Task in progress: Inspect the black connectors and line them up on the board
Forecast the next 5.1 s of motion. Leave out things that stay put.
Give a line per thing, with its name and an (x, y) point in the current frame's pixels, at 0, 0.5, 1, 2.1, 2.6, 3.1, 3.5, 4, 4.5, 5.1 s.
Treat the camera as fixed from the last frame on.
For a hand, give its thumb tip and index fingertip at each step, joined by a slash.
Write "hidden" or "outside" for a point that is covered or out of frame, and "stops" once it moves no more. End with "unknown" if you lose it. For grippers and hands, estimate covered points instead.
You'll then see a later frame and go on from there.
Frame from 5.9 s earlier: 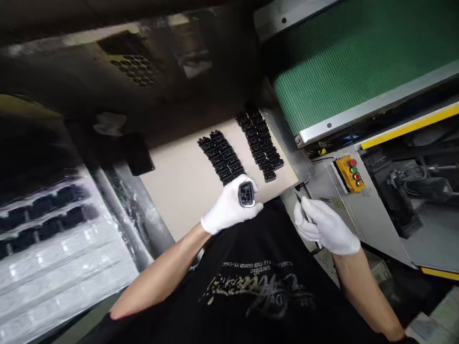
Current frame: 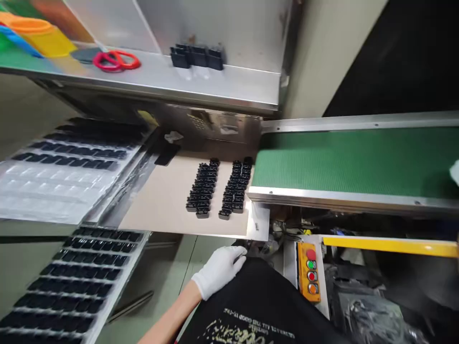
black connector: hidden hidden hidden (360, 157) (193, 188) (144, 190) (152, 192) (167, 189) (161, 183) (106, 201)
black connector: outside outside outside (408, 168) (243, 197) (187, 197) (194, 199) (204, 196) (217, 190) (174, 208)
left hand: (243, 255)/(245, 259) (222, 207)/(220, 214) (394, 154)/(393, 152) (378, 164)/(367, 146) (186, 182)/(185, 167) (127, 194)/(140, 165) (127, 185)/(154, 174) (158, 179)/(155, 159) (148, 167)/(158, 169) (80, 189)/(89, 179)

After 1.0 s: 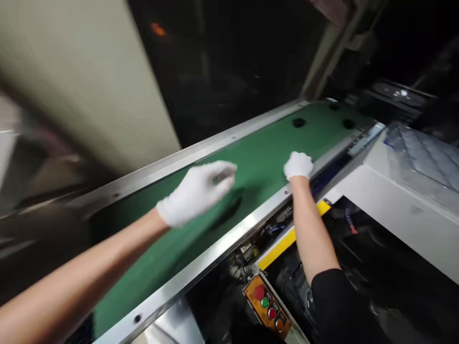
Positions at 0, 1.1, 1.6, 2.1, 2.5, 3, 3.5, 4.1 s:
black connector: (299, 122) (273, 161) outside outside outside outside outside hidden
left hand: (236, 179)/(240, 171) (213, 216)/(197, 194) unknown
right hand: (296, 162)/(296, 162) (261, 168)/(258, 152) unknown

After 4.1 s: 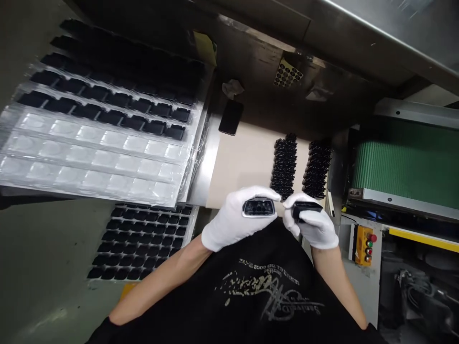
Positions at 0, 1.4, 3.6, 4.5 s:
black connector: (258, 206) (252, 195) hidden hidden
black connector: (306, 210) (271, 240) hidden hidden
left hand: (279, 213)/(281, 199) (260, 185)/(268, 188) unknown
right hand: (298, 212)/(287, 206) (261, 248)/(246, 234) (314, 130)/(315, 131) (222, 247)/(240, 249)

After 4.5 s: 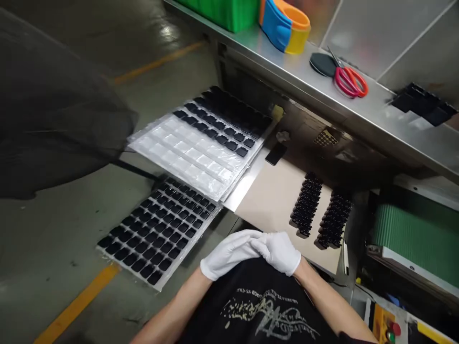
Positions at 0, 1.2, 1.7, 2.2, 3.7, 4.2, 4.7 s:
left hand: (250, 239)/(259, 237) outside outside outside (181, 341)/(180, 340) (190, 321)/(192, 309) (173, 272)/(175, 281)
right hand: (251, 244)/(260, 255) outside outside outside outside (212, 339)/outside unknown

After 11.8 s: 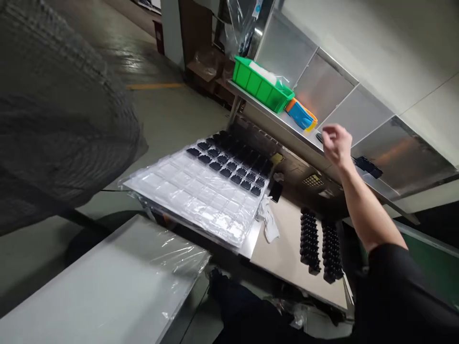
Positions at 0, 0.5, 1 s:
blue and orange tape dispenser: (302, 115) (309, 119) outside
plastic-wrapped tray of connectors: (111, 291) (111, 291) outside
right hand: (321, 131)/(318, 131) (302, 114)/(311, 114) outside/(131, 322)

